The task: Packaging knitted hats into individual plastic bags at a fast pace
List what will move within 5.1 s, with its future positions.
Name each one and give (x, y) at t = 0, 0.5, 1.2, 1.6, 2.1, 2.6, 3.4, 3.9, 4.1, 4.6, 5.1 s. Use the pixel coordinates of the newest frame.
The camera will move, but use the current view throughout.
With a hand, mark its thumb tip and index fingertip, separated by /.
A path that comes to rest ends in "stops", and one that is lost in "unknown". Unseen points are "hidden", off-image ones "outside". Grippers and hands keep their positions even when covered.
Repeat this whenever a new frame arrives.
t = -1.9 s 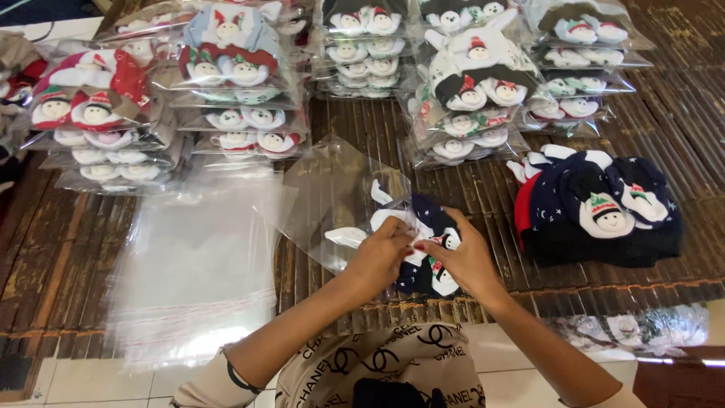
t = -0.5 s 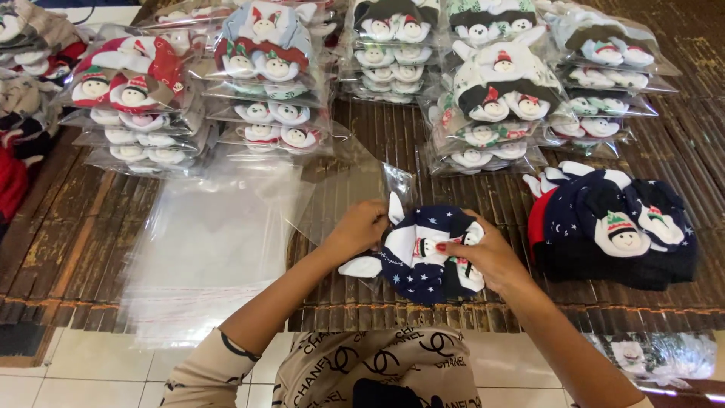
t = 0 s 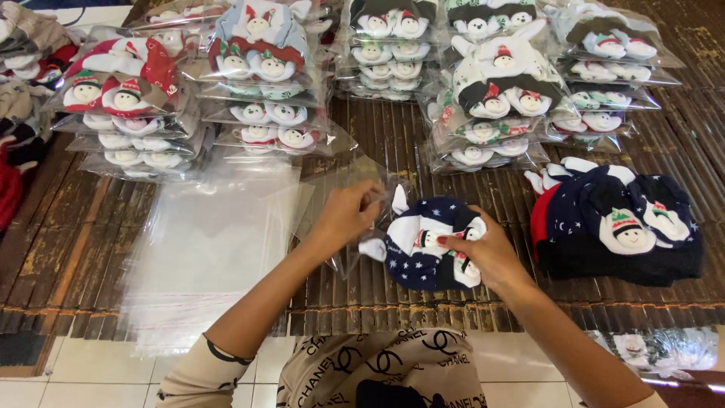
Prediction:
navy snowman hat with booties: (431, 243) (427, 248) (429, 250) (437, 240) (424, 244) (437, 235) (443, 221) (438, 229) (434, 226) (425, 223) (432, 241)
clear plastic bag: (342, 202) (355, 191) (343, 198) (369, 187) (368, 198) (365, 183) (373, 179) (384, 179) (391, 183) (385, 173) (388, 183)
left hand: (375, 210)/(381, 199) (384, 211)/(392, 209) (419, 217)/(427, 212) (447, 219)/(455, 213) (441, 223)/(451, 214) (412, 256)/(412, 232) (412, 295)/(436, 239) (441, 237)/(440, 201) (452, 250)/(461, 209) (471, 275)/(474, 245) (395, 234)/(380, 203)
right hand: (436, 249)/(450, 217) (432, 251)/(441, 222) (426, 251)/(445, 226) (449, 237)/(464, 221) (431, 247)/(442, 224) (449, 238)/(456, 227) (457, 236)/(452, 233) (450, 243)/(453, 231) (464, 249)/(454, 236) (459, 245)/(454, 236) (458, 257)/(444, 241)

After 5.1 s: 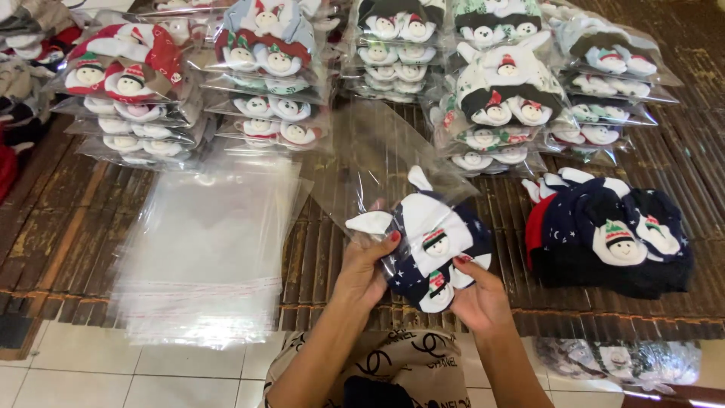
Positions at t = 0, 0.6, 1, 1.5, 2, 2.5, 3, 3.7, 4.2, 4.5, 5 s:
navy snowman hat with booties: (433, 244) (428, 234) (431, 238) (425, 243) (416, 235) (405, 226) (403, 247) (385, 206) (384, 194) stops
clear plastic bag: (391, 184) (393, 200) (405, 210) (398, 208) (395, 200) (390, 192) (391, 219) (388, 208) (388, 201) (388, 204) (394, 208)
left hand: (397, 235)/(383, 203) (417, 254)/(401, 230) (419, 318)/(425, 304) (441, 294)/(431, 241) (441, 278)/(457, 249) (410, 257)/(419, 226) (417, 278)/(428, 242) (413, 265)/(431, 242) (412, 265)/(425, 240) (409, 276)/(416, 243) (348, 230)/(346, 238)
right hand: (458, 260)/(444, 243) (447, 258)/(447, 241) (451, 265)/(441, 250) (476, 276)/(486, 238) (441, 298)/(445, 273) (426, 289)/(423, 251) (408, 329)/(414, 287) (397, 262)/(405, 263) (402, 275)/(408, 252) (389, 263)/(393, 225) (459, 203)/(457, 214)

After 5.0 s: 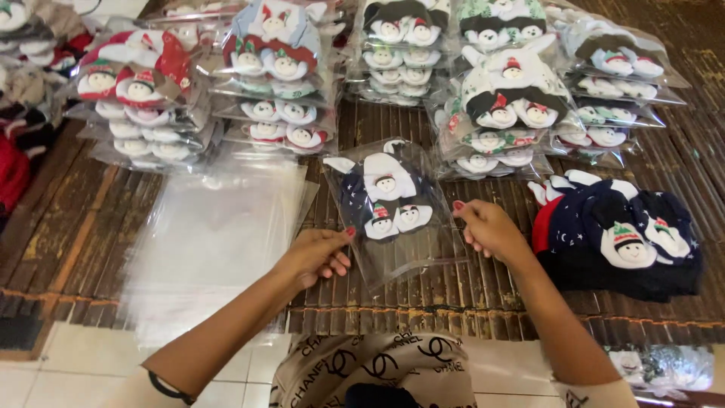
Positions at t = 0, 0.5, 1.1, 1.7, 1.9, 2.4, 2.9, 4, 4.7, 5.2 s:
navy snowman hat with booties: (385, 193) (384, 199) (388, 201) (384, 202) (387, 206) (392, 135) (387, 135) (381, 137) stops
clear plastic bag: (394, 211) (390, 219) (388, 201) (384, 202) (387, 205) (392, 133) (387, 133) (381, 137) stops
navy snowman hat with white ears: (621, 236) (621, 236) (621, 236) (621, 236) (621, 236) (621, 236) (621, 236) (622, 233) (386, 243) (385, 237)
navy snowman bootie: (623, 235) (623, 235) (623, 235) (623, 235) (623, 235) (623, 235) (623, 235) (650, 218) (387, 253) (364, 248)
navy snowman bootie: (664, 227) (664, 227) (664, 227) (664, 227) (664, 227) (664, 227) (664, 227) hidden hidden (399, 233)
left hand: (349, 234)/(347, 242) (337, 244)/(335, 242) (337, 238)/(339, 236) (341, 209)/(335, 211) (346, 222)/(341, 222) (354, 149)/(355, 132) (363, 153)/(366, 136) (417, 222)/(431, 193) (346, 203)/(370, 213) (360, 248)/(356, 197)
right hand: (459, 206)/(457, 217) (451, 224)/(450, 234) (451, 233)/(450, 235) (437, 220)/(437, 225) (441, 220)/(441, 219) (432, 177)/(427, 157) (417, 167)/(417, 155) (656, 242)/(630, 196) (423, 284)/(386, 248) (406, 230)/(414, 217)

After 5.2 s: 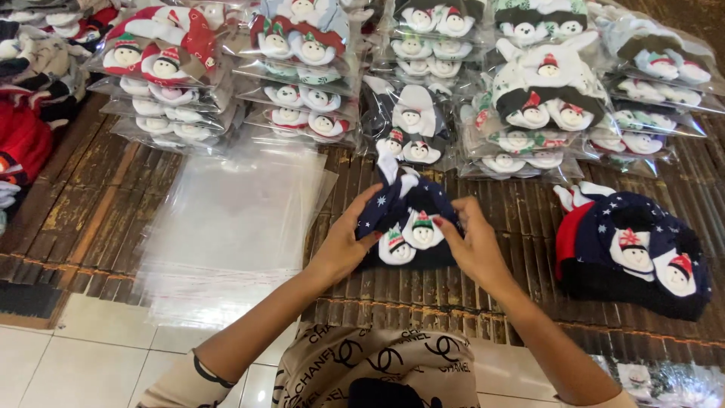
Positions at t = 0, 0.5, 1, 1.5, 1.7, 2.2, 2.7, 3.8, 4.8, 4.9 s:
navy snowman hat with white ears: (408, 224) (393, 226) (397, 225) (395, 222) (399, 226) (396, 221) (402, 225) (393, 228) stops
navy snowman bootie: (394, 238) (394, 238) (394, 238) (381, 229) (412, 202) (447, 228) (382, 261) (378, 266) (383, 273) (383, 273)
navy snowman bootie: (423, 222) (415, 215) (470, 195) (473, 218) stops
left hand: (382, 233)/(383, 182) (361, 235)/(361, 203) (351, 230)/(354, 213) (367, 260)/(363, 251) (375, 265)/(372, 244) (375, 215)/(375, 215) (378, 241)/(376, 240) (355, 265)/(370, 263) (356, 273)/(354, 279) (361, 270)/(359, 271)
right hand: (430, 220)/(439, 207) (414, 243)/(410, 220) (483, 219)/(470, 201) (396, 250)/(381, 234) (432, 192)/(424, 191) (429, 252)/(439, 230) (377, 281)/(380, 257) (387, 256)/(381, 256) (456, 254)/(448, 254) (492, 239)/(485, 236)

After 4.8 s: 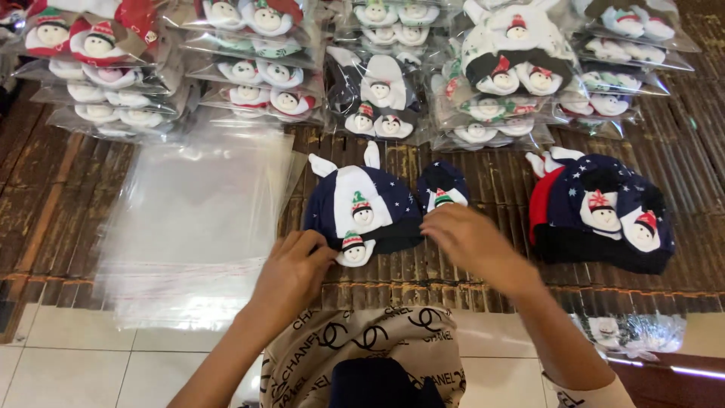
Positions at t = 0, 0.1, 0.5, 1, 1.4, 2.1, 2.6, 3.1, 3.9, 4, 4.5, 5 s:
navy snowman bootie: (443, 188) (444, 190) (442, 186) (391, 236) (395, 238) (404, 239) (401, 238) (403, 240) (393, 240) (392, 240) (383, 240) (383, 240)
left hand: (330, 254)/(328, 261) (334, 250)/(332, 251) (377, 224)/(385, 214) (372, 210)/(378, 210) (394, 208)/(391, 214) (384, 221)/(389, 224) (380, 221)/(389, 221) (377, 232)/(390, 234) (336, 247)/(337, 243) (337, 247)/(338, 243) (331, 242)/(343, 239) (331, 252)/(334, 246)
right hand: (430, 226)/(423, 226) (465, 208)/(458, 206) (452, 206)/(436, 190) (401, 262)/(386, 248) (385, 252)/(372, 242) (428, 243)/(416, 237) (410, 243)/(408, 229) (409, 230)/(415, 228) (364, 249)/(370, 234) (367, 250)/(371, 234) (353, 251)/(351, 252) (374, 226)/(365, 227)

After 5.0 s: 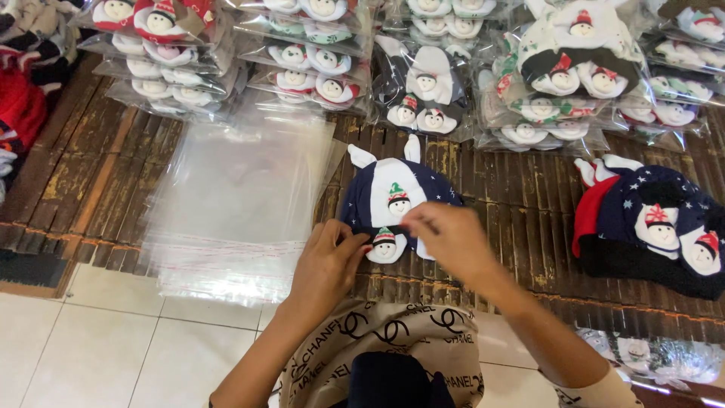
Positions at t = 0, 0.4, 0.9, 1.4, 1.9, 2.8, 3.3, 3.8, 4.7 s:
navy snowman hat with white ears: (400, 202) (403, 203) (400, 202) (400, 202) (400, 202) (400, 202) (403, 198) (422, 215) (439, 216)
navy snowman bootie: (385, 245) (391, 246) (385, 242) (385, 242) (385, 242) (385, 242) (385, 242) (417, 260) hidden
navy snowman bootie: (426, 247) (435, 242) (427, 243) (428, 249) (429, 242) (429, 242) (435, 232) (467, 240) (454, 259)
clear plastic bag: hidden hidden (237, 208) (247, 218) (357, 192) (329, 190) (368, 143) (335, 144) (366, 160)
left hand: (365, 245)/(368, 240) (388, 229)/(383, 226) (295, 220)/(297, 208) (239, 201)/(245, 199) (365, 201)/(367, 202) (311, 190)/(311, 188) (374, 149)/(385, 155) (373, 157)/(389, 149) (420, 227)/(440, 216)
right hand: (411, 223)/(402, 223) (442, 232)/(439, 223) (441, 234)/(438, 230) (434, 247)/(429, 243) (392, 212)/(389, 209) (417, 212)/(417, 209) (431, 202)/(448, 190) (454, 212)/(454, 192) (429, 290)/(449, 217)

